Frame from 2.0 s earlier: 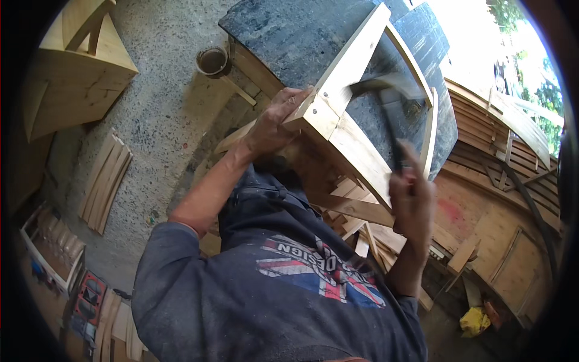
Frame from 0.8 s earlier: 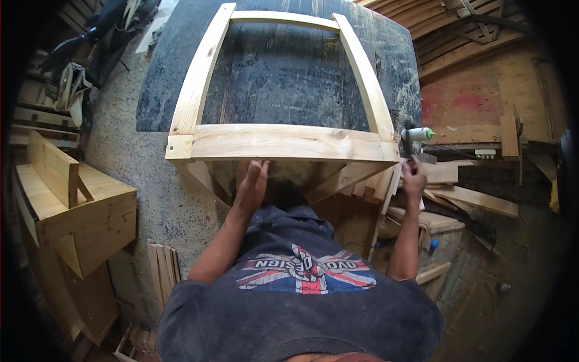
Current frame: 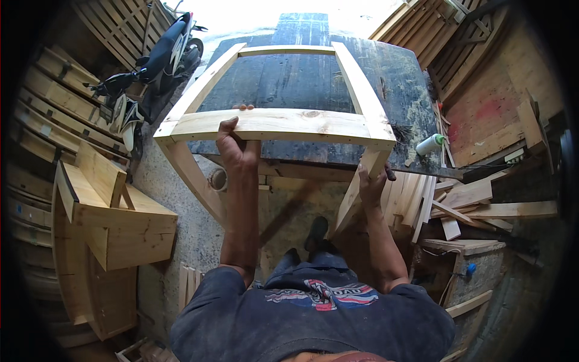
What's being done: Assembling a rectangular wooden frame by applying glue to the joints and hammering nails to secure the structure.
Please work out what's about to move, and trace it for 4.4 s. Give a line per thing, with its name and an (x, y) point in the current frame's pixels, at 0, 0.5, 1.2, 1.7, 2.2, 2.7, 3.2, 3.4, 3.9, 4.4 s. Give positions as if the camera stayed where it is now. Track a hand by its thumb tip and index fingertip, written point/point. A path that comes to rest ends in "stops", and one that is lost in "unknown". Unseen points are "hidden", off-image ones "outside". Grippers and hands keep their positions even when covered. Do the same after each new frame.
wooden frame: (276, 125) (200, 157) (198, 252) (243, 236) (276, 193) stops
wooden plank: (409, 197) (409, 197) (409, 197) (409, 197) (428, 179) (419, 177) (447, 198) (452, 215) (482, 252) (482, 220)
left hand: (234, 117)/(235, 106) (114, 164)/(124, 145) (150, 231)/(157, 213) (147, 238)/(159, 227) (273, 304)/(268, 305) (289, 318)/(280, 318) (309, 274)/(302, 272) (325, 262)/(319, 258) (460, 235)/(453, 242) (486, 184)/(489, 206)
right hand: (360, 163)/(367, 155) (280, 221)/(301, 197) (250, 298)/(267, 271) (282, 296)/(285, 269) (400, 212)/(406, 212) (400, 209)/(402, 210) (444, 236)/(435, 236) (439, 264)/(430, 264) (445, 312)/(442, 308) (431, 296)/(416, 300)

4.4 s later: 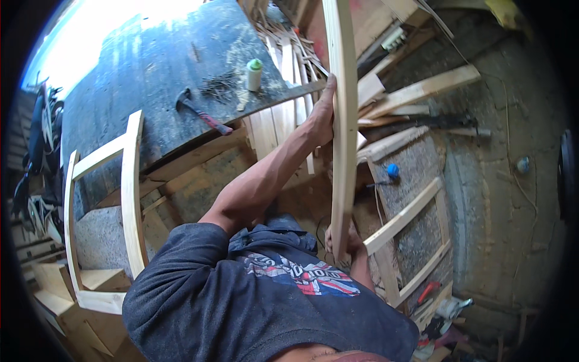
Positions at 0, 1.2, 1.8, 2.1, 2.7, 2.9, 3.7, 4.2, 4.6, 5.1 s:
wooden frame: (118, 217) (118, 217) (118, 217) (118, 217) (118, 217) (118, 217) (118, 217) (118, 217) (118, 217) (137, 226)
wooden plank: (344, 122) (157, 173) (158, 174) (159, 167) (153, 163) (152, 163) (149, 178) (139, 210) (148, 244) (147, 244)
glue bottle with green cap: (254, 75) (254, 75) (252, 69) (188, 43) (115, 136) (112, 135) (160, 86) (259, 72) (253, 71) hidden
left hand: (329, 79)/(350, 101) (179, 165)/(146, 169) (178, 166)/(144, 169) (179, 162)/(146, 162) (173, 156)/(140, 158) (171, 156)/(138, 159) (174, 173)/(138, 171) (162, 202)/(130, 206) (167, 226)/(144, 236) (155, 224)/(143, 247)
right hand: (341, 228)/(329, 238) (200, 176)/(193, 170) (267, 70)/(263, 61) (191, 52)/(186, 42) (134, 142)/(123, 132) (130, 141)/(119, 129) (173, 92)/(175, 82) (276, 70)/(269, 62) (202, 74)/(194, 64) (115, 140)/(116, 127)

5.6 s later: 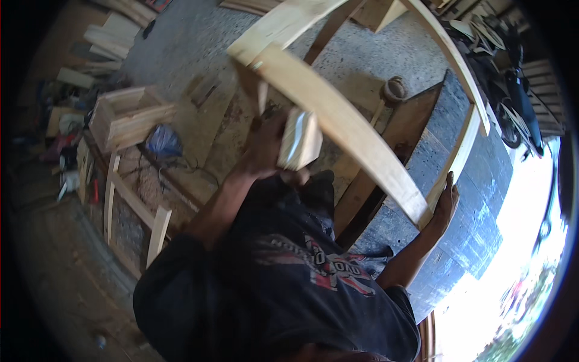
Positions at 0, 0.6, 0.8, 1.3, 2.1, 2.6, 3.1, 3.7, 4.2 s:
wooden frame: (353, 118) (226, 147) (212, 147) (201, 122) (193, 127) (205, 124) (214, 121) (218, 123) (219, 124)
wooden plank: (299, 140) (172, 170) (163, 167) (190, 172) (342, 60) (338, 81) (346, 89) stops
left hand: (313, 183)/(305, 117) (175, 205)/(171, 151) (165, 196)/(164, 147) (175, 187)/(191, 137) (334, 75)/(314, 30) (368, 78)/(360, 33) (381, 90)/(376, 46) (382, 88)/(374, 40) (384, 89)/(375, 41)
right hand: (454, 173)/(447, 184) (391, 139)/(389, 148) (382, 130)/(382, 139) (340, 53)/(355, 49) (354, 64)/(364, 58) (386, 90)/(392, 80) (399, 99)/(405, 92) (400, 97)/(406, 89) (399, 96)/(403, 88)

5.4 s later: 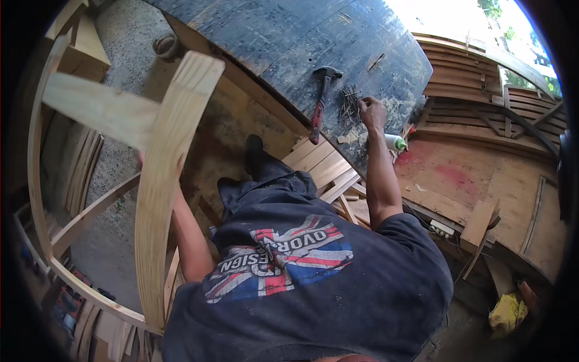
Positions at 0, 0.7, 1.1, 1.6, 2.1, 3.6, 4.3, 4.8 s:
claw hammer: (321, 101) (321, 101) (321, 100) (343, 79) outside (104, 66) hidden hidden
wooden frame: (149, 186) (149, 186) (149, 186) (149, 186) (149, 186) (169, 216) (156, 226) (156, 226)
wooden plank: hidden (143, 116) (143, 116) (143, 116) (143, 116) (144, 97) (150, 97) (152, 98)
metal nail: (362, 101) (330, 79) (248, 48) (49, 116) (59, 111) (61, 118) stops
left hand: (164, 148)/(144, 144) (326, 82)/(325, 82) (244, 57)/(248, 39) (66, 107)/(67, 104) (82, 97)/(80, 98) (102, 97)/(108, 75) (116, 95)/(116, 75) (117, 93)/(118, 77)
right hand: (361, 101)/(363, 101) (329, 89)/(331, 86) (314, 109)/(329, 86) (338, 80)/(348, 67) (281, 1)/outside (123, 66)/(132, 58) unknown

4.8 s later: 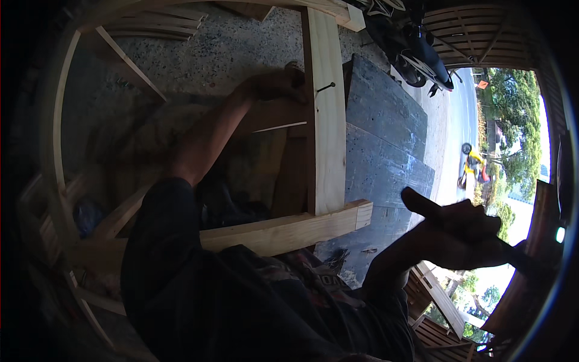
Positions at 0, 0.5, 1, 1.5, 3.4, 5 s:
claw hammer: (493, 244) (362, 125) (421, 132) (502, 219) (414, 130) (382, 269)
left hand: (300, 105)/(308, 93) (303, 101)/(307, 90) (301, 98)/(310, 84) (302, 102)/(309, 91) (298, 102)/(309, 92) (238, 43)/(253, 40)
right hand: (487, 238)/(471, 221) (390, 161)/(401, 141) (411, 169)/(419, 145) (486, 205)/(481, 174) (396, 151)/(404, 136) (368, 268)/(369, 271)

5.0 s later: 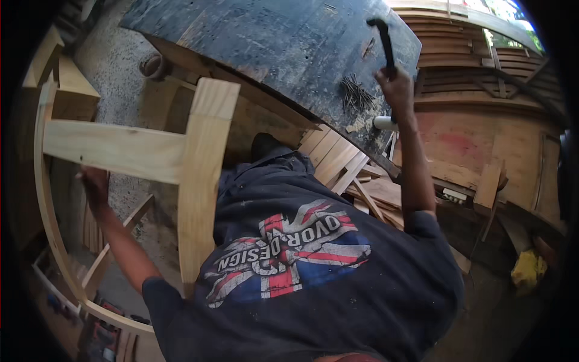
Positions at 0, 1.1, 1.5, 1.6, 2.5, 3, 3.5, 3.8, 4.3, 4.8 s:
claw hammer: (387, 56) (361, 95) (331, 66) (325, 47) (174, 7) (69, 32) hidden (72, 122) hidden (115, 110)
metal nail: hidden hidden (335, 91) (322, 86) (81, 169) (87, 168) (87, 168) (87, 168) (87, 168) hidden
left hand: (91, 165)/(87, 153) (299, 140)/(297, 134) (329, 102)/(331, 90) (316, 100)/(317, 89) (91, 155)/(87, 155) (103, 151)/(87, 147) (123, 138)/(115, 119) (126, 135)/(115, 115) (129, 134)/(117, 115) (128, 141)/(115, 118)
right hand: (374, 74)/(381, 73) (353, 106)/(356, 109) (333, 98)/(334, 101) (323, 88)/(324, 92) (194, 38)/(190, 36) (117, 48)/(91, 23) unknown

